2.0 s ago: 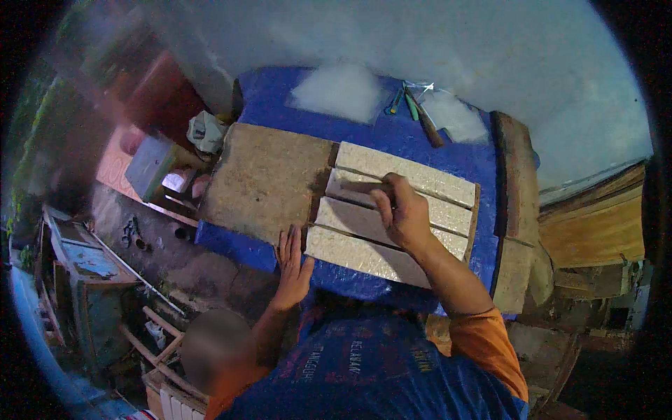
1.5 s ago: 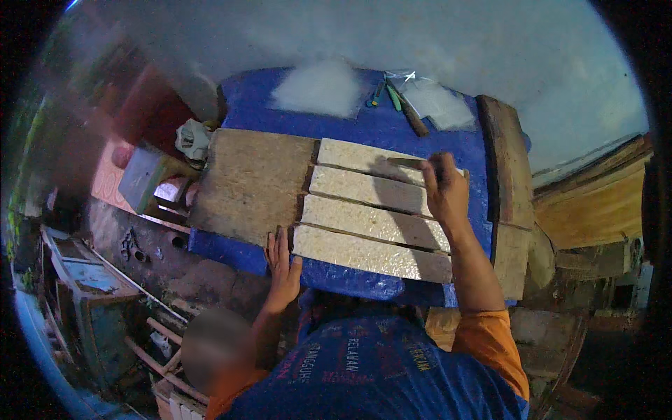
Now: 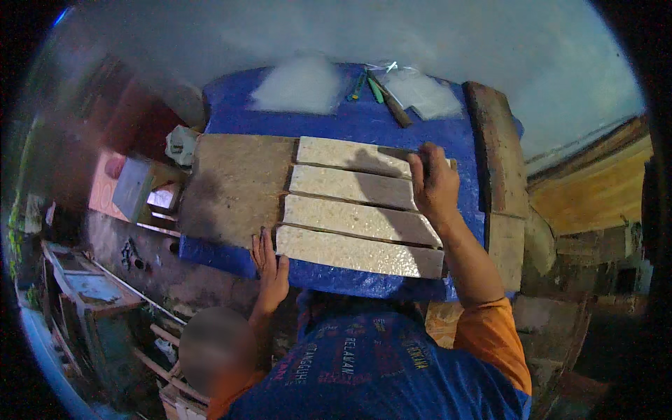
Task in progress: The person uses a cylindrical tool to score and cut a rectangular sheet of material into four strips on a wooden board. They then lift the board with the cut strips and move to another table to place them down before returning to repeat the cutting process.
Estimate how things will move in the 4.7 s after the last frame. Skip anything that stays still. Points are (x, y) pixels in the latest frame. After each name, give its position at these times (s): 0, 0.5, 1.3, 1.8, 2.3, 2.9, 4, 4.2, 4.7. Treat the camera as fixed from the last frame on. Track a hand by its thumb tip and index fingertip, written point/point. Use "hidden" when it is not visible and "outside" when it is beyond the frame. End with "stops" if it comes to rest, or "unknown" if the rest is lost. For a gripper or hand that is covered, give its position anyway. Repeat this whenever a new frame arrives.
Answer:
cylindrical wooden-handled tool: (407, 155) (339, 140) (417, 226) (408, 217) (413, 218) (409, 204) stops
left hand: (286, 255)/(266, 232) (287, 256)/(267, 232) (359, 273)/(352, 236) (369, 270)/(363, 229) (369, 269)/(364, 230) (366, 262)/(349, 220) (359, 264)/(348, 225) (359, 263)/(348, 224) unknown
right hand: (409, 158)/(420, 148) (355, 146)/(367, 136) (425, 245)/(425, 226) (395, 243)/(382, 217) (388, 237)/(373, 218) (378, 234)/(366, 219) (381, 236)/(367, 215) (384, 236)/(369, 215) (373, 235)/(362, 218)

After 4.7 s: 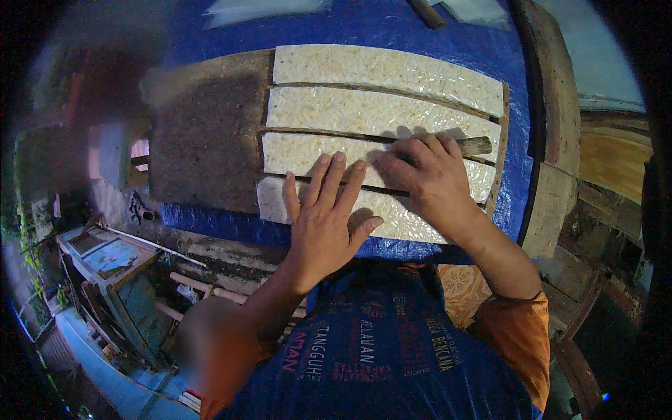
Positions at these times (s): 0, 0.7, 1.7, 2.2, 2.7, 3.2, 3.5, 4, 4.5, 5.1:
cylindrical wooden-handled tool: (449, 149) (459, 141) (447, 125) (457, 119) (534, 180) (564, 218) stops
wooden board with four white strips: (328, 136) (328, 136) (328, 136) (328, 136) (328, 136) (330, 121) (325, 117) (322, 111) (312, 104) (329, 102)
right hand: (396, 182)/(380, 158) (411, 178)/(391, 155) (401, 171)/(383, 154) (430, 157)/(417, 140) (518, 166)/(527, 148) (483, 175)/(487, 167) (473, 178)/(489, 153) (478, 176)/(479, 171) (482, 167)/(463, 178) (465, 164)/(436, 164)

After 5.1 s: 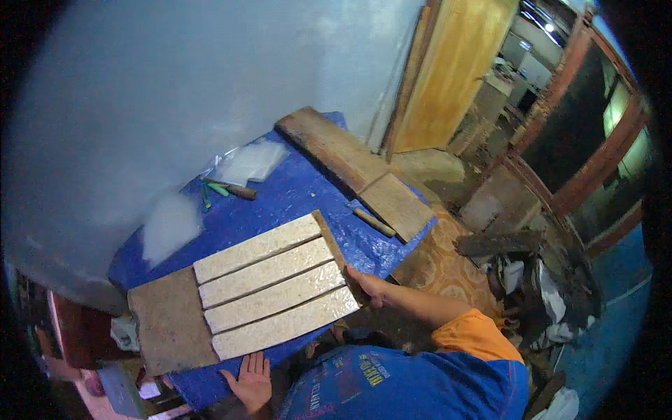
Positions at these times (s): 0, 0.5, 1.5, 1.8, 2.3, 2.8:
wooden board with four white strips: (244, 296) (248, 293) (400, 294) (457, 298) (431, 321) (426, 330)
left hand: (216, 371)/(246, 354) (183, 348)/(193, 329) (248, 371)/(257, 332) (283, 357)/(299, 324) (260, 373)/(276, 339) (252, 380)/(268, 346)
right hand: (347, 264)/(340, 282) (345, 275)/(332, 284) (494, 289)/(475, 291) (532, 300)/(514, 302) (525, 307)/(505, 307) (517, 311)/(497, 312)

